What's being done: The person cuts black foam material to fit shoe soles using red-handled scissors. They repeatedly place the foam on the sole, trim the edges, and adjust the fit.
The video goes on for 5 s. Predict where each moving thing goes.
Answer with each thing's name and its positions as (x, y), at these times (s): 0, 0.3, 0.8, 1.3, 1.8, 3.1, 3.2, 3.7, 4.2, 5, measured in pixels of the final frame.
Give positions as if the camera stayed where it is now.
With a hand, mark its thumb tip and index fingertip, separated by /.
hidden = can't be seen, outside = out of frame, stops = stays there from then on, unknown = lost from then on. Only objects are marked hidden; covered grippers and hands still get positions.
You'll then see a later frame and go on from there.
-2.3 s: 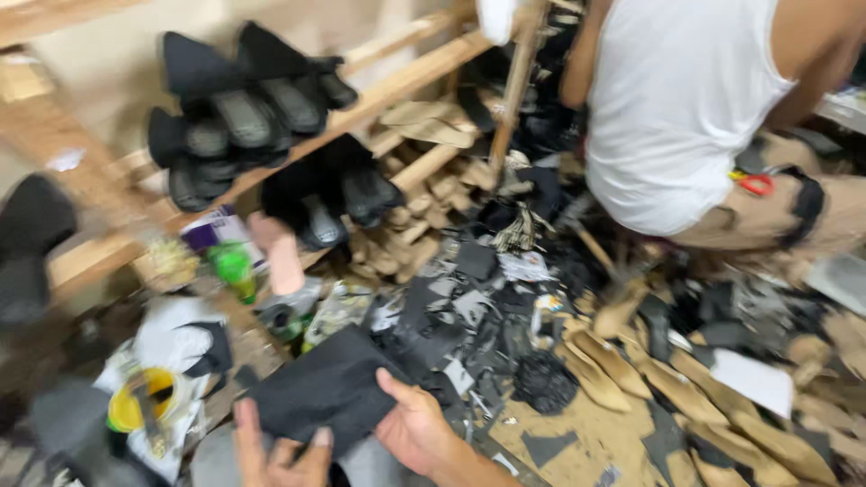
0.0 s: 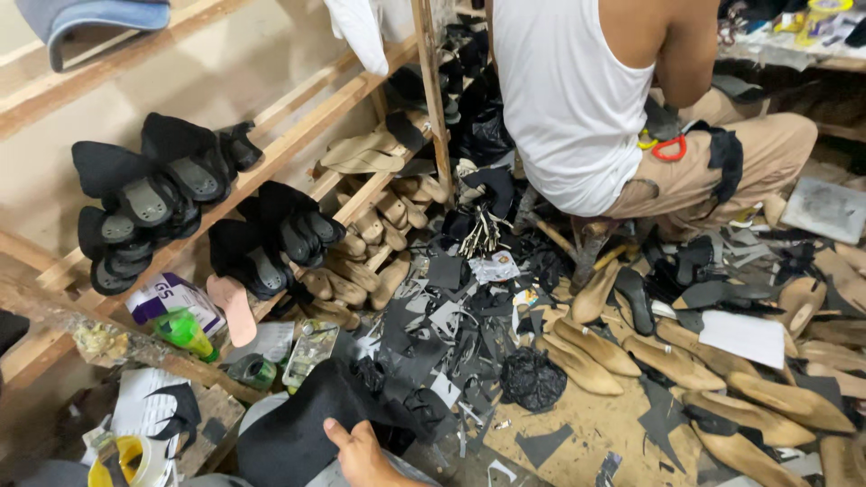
right hand: (319, 411)/(342, 435) (330, 408)/(353, 428) (346, 404)/(361, 415) (354, 407)/(377, 421) (359, 411)/(383, 428) (353, 409)/(367, 402) (348, 409)/(358, 394) (347, 405)/(349, 385) (348, 404)/(348, 389) (349, 405)/(347, 394)

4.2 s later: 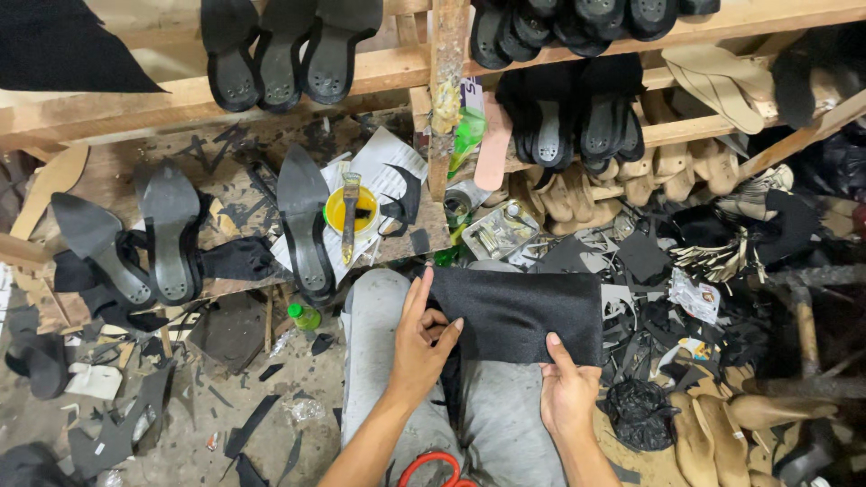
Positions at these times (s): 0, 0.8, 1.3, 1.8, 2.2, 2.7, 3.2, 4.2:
black foam sheet: (518, 315) (518, 316) (518, 316) (518, 318) (518, 317) (518, 317) (521, 314) (535, 306)
left hand: (460, 323)/(426, 269) (460, 324)/(427, 270) (460, 323)/(427, 269) (461, 324)/(428, 271) (461, 323)/(427, 269) (461, 323)/(428, 269) (462, 323)/(426, 266) (304, 301)/(294, 274)

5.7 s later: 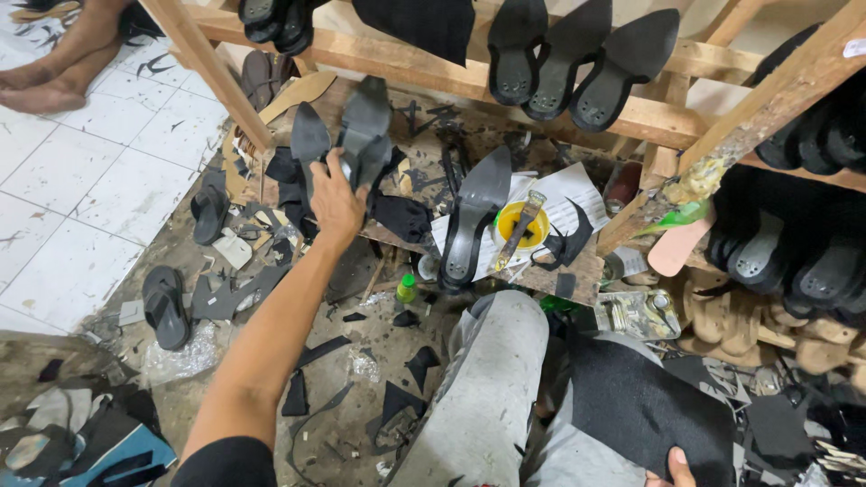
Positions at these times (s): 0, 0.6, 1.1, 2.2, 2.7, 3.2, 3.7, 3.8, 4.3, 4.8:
black foam sheet: (649, 409) (646, 409) (648, 414) (630, 440) (624, 423) (624, 423) (624, 423) (624, 423) (649, 437) outside
black pointed shoe sole: (363, 133) (370, 150) (339, 154) (443, 233) (460, 303) (370, 329) (414, 334) (433, 337) (551, 385) (662, 458)
crumpled black fabric scrap: (401, 216) (401, 216) (401, 216) (444, 234) (459, 292) (405, 200) (410, 165) stops
left hand: (363, 181)/(335, 142) (385, 181)/(346, 154) (375, 167)/(330, 154) (433, 273)/(456, 214) (429, 315)/(479, 291) (378, 362)/(382, 329) (369, 345)/(436, 338) (383, 344)/(453, 340) (515, 404)/(525, 351) outside/(614, 399)
right hand: (648, 421)/(627, 429) (640, 426)/(631, 428) (670, 457)/(677, 451) (629, 468)/(619, 449) (521, 429)/(557, 349) (440, 178)/(431, 152) (539, 423)/(530, 397) (543, 464)/(543, 435) (675, 471)/(650, 443) outside

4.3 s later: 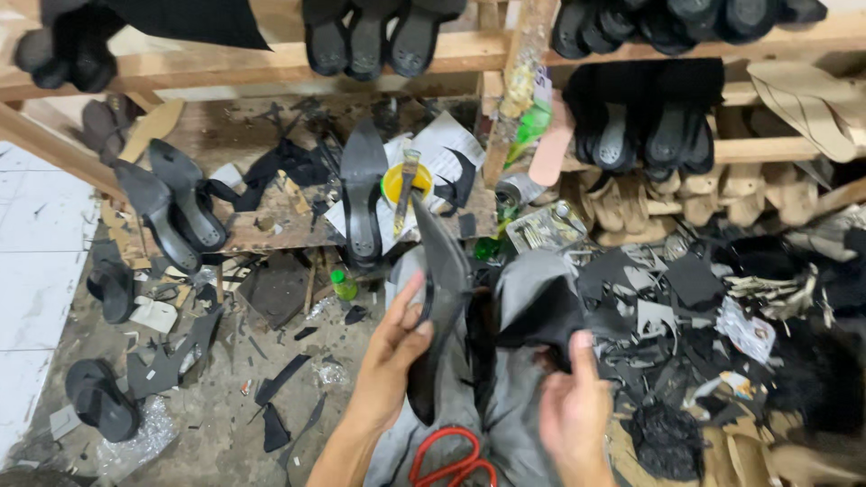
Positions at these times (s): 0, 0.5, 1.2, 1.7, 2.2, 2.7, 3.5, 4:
black foam sheet: (544, 318) (735, 338) (769, 260) (613, 238) (608, 281) (586, 293) (579, 290) (573, 288)
black pointed shoe sole: (438, 304) (561, 331) (574, 356) stops
left hand: (426, 336)/(426, 290) (553, 370)/(523, 302) (544, 319)/(530, 262) (547, 256)/(544, 192) (538, 294)/(535, 219) (520, 308)/(518, 230) stops
right hand: (587, 340)/(565, 327) (792, 377)/(762, 328) (814, 285)/(794, 246) (659, 275)/(641, 243) (658, 303)/(642, 272) (614, 318)/(623, 294) (611, 316)/(615, 297) (599, 311)/(598, 292)

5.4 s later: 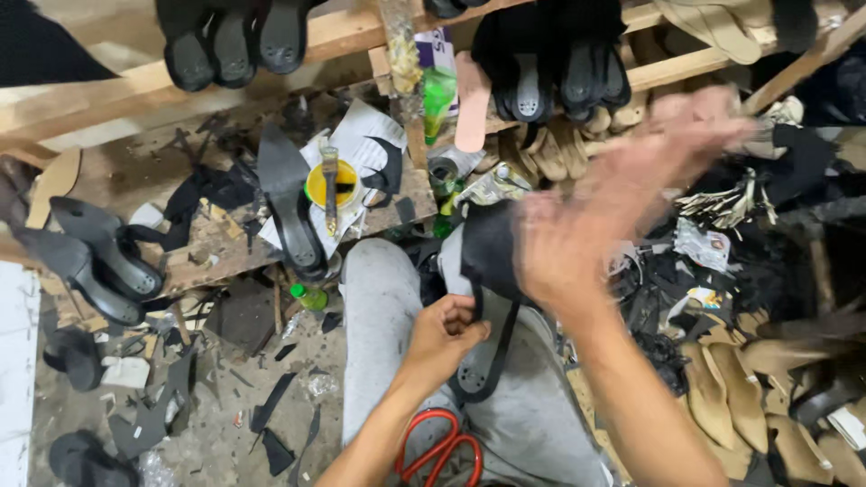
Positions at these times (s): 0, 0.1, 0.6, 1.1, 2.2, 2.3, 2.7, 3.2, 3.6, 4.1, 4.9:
black foam sheet: (492, 248) (502, 251) (480, 263) (486, 248) (462, 246) (459, 245) (460, 254) (456, 257) (462, 259) (469, 265) (493, 262)
black pointed shoe sole: (487, 325) (487, 329) (490, 325) (486, 340) (413, 311) (410, 305) (411, 318) (410, 323) (406, 321) (388, 326) (395, 358)
red-handled scissors: (438, 453) (438, 453) (438, 453) (438, 453) (420, 438) (424, 437) (504, 406) (485, 350) (483, 326) (479, 296) (475, 289)
left hand: (487, 328)/(479, 311) (489, 324)/(481, 306) (489, 335)/(478, 316) (485, 321)/(465, 288) (409, 256)/(408, 254) (407, 256)/(407, 253) (401, 268)/(397, 264) (398, 273)/(396, 265) (398, 273)/(398, 267) (389, 276)/(394, 270) (395, 327)/(420, 311)
right hand: (512, 219)/(568, 168) (451, 220)/(484, 161) (439, 211)/(460, 143) (480, 248)/(508, 195) (430, 454)/(430, 443) (443, 449)/(442, 437) (510, 401)/(497, 396) (508, 342)/(469, 384) (496, 319)/(470, 366) (486, 289)/(459, 337) (451, 303)/(450, 311)

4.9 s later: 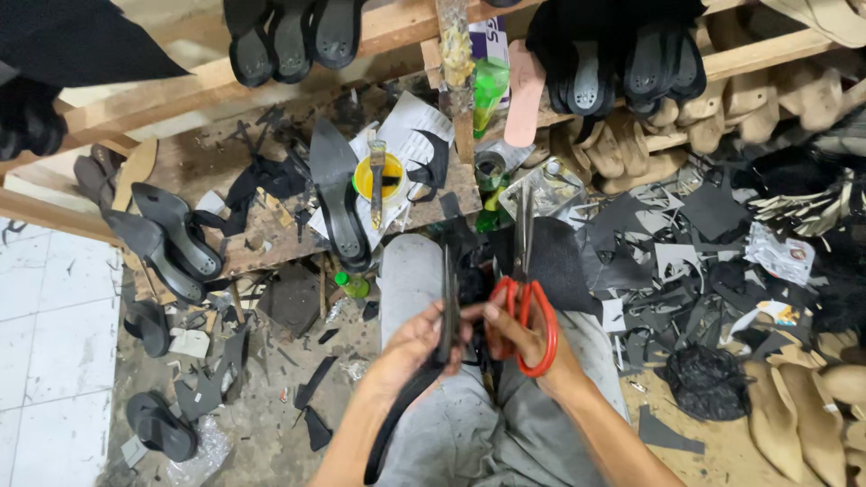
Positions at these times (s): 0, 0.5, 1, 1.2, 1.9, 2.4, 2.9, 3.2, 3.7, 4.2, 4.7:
black pointed shoe sole: (436, 358) (452, 381) (393, 341) (410, 348) (400, 346) (416, 361) (419, 360) (424, 309) (395, 302) (387, 307) (379, 292)
red-handled scissors: (522, 295) (530, 310) (496, 405) (489, 394) (495, 392) (497, 379) (512, 374) (538, 382) (515, 399) (493, 392) (498, 387)
left hand: (436, 324)/(462, 310) (432, 373)/(443, 354) (379, 316)/(379, 276) (405, 325)/(404, 284) (403, 328)/(401, 278) (424, 358)/(431, 305) (432, 368)/(451, 315) (416, 299)/(408, 265) (424, 324)/(418, 314) (433, 348)/(418, 322) (426, 343)/(411, 308)
right hand: (494, 305)/(492, 312) (468, 341)/(499, 320) (524, 416)/(477, 410) (508, 426)/(462, 394) (505, 408)/(487, 416) (509, 399)/(483, 399) (532, 390)/(504, 395) (549, 389)/(539, 409) (532, 416)/(506, 418) (501, 406)/(470, 385) (504, 409)/(491, 404)

